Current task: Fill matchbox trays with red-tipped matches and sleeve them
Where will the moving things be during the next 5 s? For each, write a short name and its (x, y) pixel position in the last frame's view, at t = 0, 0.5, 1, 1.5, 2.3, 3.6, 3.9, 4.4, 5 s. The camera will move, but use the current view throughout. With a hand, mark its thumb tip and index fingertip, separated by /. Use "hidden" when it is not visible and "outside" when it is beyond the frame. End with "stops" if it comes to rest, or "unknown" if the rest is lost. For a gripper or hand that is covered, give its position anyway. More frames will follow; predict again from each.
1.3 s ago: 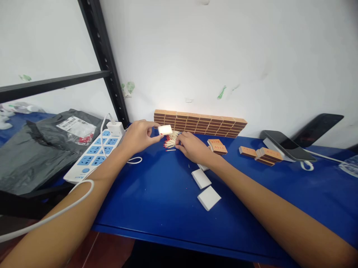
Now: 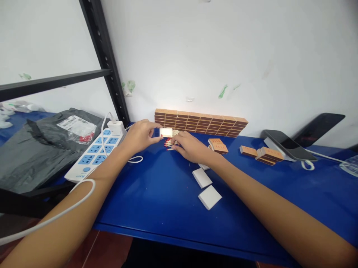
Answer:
white matchbox tray: (166, 132) (167, 134) (167, 134) (168, 134) (167, 135) (174, 147) (174, 147) (167, 135) (166, 134)
left hand: (161, 137)/(161, 130) (162, 138)/(161, 130) (162, 139)/(162, 133) (162, 140)/(162, 133) (164, 140)/(162, 135) (172, 151)/(171, 144) (172, 151)/(171, 144) (163, 140)/(161, 135) (162, 139)/(160, 134)
right hand: (174, 146)/(172, 146) (175, 148)/(174, 149) (175, 148)/(177, 151) (173, 151)/(176, 153) (173, 156)/(183, 163) (179, 147)/(178, 149) (178, 146)/(178, 149) (173, 147)/(169, 146) (174, 147)/(173, 149)

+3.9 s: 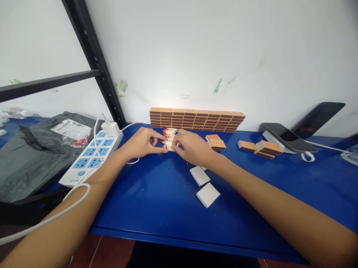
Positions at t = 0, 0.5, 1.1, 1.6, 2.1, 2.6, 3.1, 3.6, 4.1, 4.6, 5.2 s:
white matchbox tray: (170, 146) (163, 134) (162, 133) (163, 135) (169, 141) (170, 141) (170, 139) (159, 127) (161, 128) stops
left hand: (168, 150)/(168, 143) (159, 139)/(157, 134) (158, 138)/(156, 133) (160, 141)/(159, 135) (167, 147)/(167, 138) (168, 146)/(167, 137) (167, 144)/(166, 136) (159, 132)/(156, 128) (159, 133)/(156, 128) stops
right hand: (175, 145)/(175, 147) (170, 146)/(166, 144) (171, 146)/(171, 148) (175, 140)/(174, 143) (174, 139)/(174, 141) (173, 139)/(173, 142) (174, 137)/(173, 141) (171, 142)/(169, 143) (169, 144)/(168, 144) (171, 145)/(171, 148) (172, 149)/(172, 149)

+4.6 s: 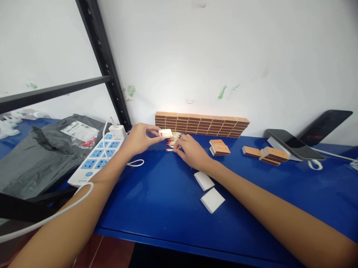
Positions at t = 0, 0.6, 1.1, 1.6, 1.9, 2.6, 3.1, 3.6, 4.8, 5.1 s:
white matchbox tray: (166, 133) (166, 134) (166, 135) (167, 137) (167, 138) (167, 140) (168, 141) (168, 141) (168, 142) (170, 144)
small bunch of red-tipped matches: (170, 150) (171, 153) (171, 154) (176, 142) (176, 142) hidden hidden hidden hidden hidden
left hand: (164, 138)/(161, 133) (165, 139)/(162, 134) (165, 140)/(162, 134) (166, 142)/(163, 136) (166, 143)/(165, 138) (166, 146)/(165, 139) (167, 146)/(166, 140) (167, 146)/(166, 140) (167, 148)/(167, 141) (169, 149)/(169, 141)
right hand: (175, 149)/(175, 151) (176, 152)/(176, 153) (176, 152)/(177, 154) (181, 142)/(181, 144) stops

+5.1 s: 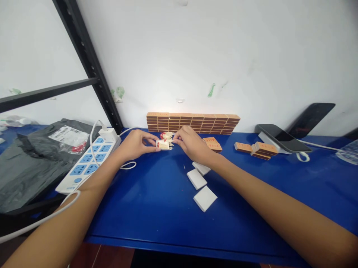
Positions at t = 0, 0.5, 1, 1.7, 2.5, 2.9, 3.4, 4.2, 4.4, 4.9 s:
white matchbox tray: (162, 144) (166, 147) (161, 136) stops
left hand: (162, 150)/(161, 142) (165, 152)/(164, 143) (160, 142)/(156, 135) (159, 141)/(155, 134) (159, 141)/(156, 135) stops
right hand: (174, 140)/(175, 142) (171, 142)/(171, 145) (171, 145)/(171, 146) (169, 149)/(169, 152) (170, 146)/(170, 150) (166, 152)/(168, 151) (168, 152)/(170, 154) (170, 154)/(171, 156) (171, 153)/(172, 157) (169, 156)/(173, 156)

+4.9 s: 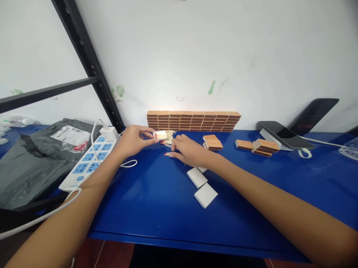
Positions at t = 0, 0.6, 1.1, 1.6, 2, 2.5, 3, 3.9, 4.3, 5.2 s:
white matchbox tray: (160, 136) (161, 137) (161, 137) (161, 138) (168, 145) (161, 133) (160, 131) (161, 132) (161, 135) (169, 143)
small bunch of red-tipped matches: (168, 155) (170, 155) (168, 154) (167, 149) (167, 144) hidden hidden hidden hidden hidden
small bunch of red-tipped matches: hidden hidden hidden hidden hidden hidden hidden (168, 149) (168, 150) (168, 141)
left hand: (160, 140)/(156, 135) (160, 142)/(157, 136) (161, 143)/(158, 137) (161, 144)/(159, 137) (168, 151)/(165, 142) (161, 139)/(157, 133) (160, 137)/(156, 130) (160, 138)/(157, 132) (160, 140)/(159, 134) (168, 147)/(166, 139)
right hand: (170, 154)/(173, 154) (173, 149)/(174, 152) (171, 153)/(173, 156) (172, 148)/(173, 152) (171, 142)/(172, 145) (171, 144)/(173, 145) (170, 146)/(168, 145) (172, 148)/(172, 149) (172, 146)/(173, 149) (173, 138)/(173, 141)

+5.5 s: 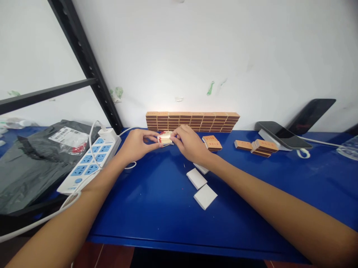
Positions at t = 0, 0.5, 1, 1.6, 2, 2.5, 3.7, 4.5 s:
white matchbox tray: (166, 139) (160, 135) (160, 135) (160, 135) (159, 134) (159, 134) (163, 139) (165, 141)
left hand: (163, 144)/(162, 138) (158, 140)/(157, 135) (158, 140)/(156, 134) (159, 140)/(156, 134) (159, 139)/(156, 134) (158, 139)/(155, 133) (161, 145)/(160, 138) (164, 147)/(162, 139)
right hand: (173, 138)/(172, 141) (168, 147)/(165, 146) (168, 147)/(164, 144) (169, 147)/(168, 149) (171, 143)/(171, 145) (171, 144)/(169, 146) (171, 138)/(171, 141) (170, 139)/(169, 142)

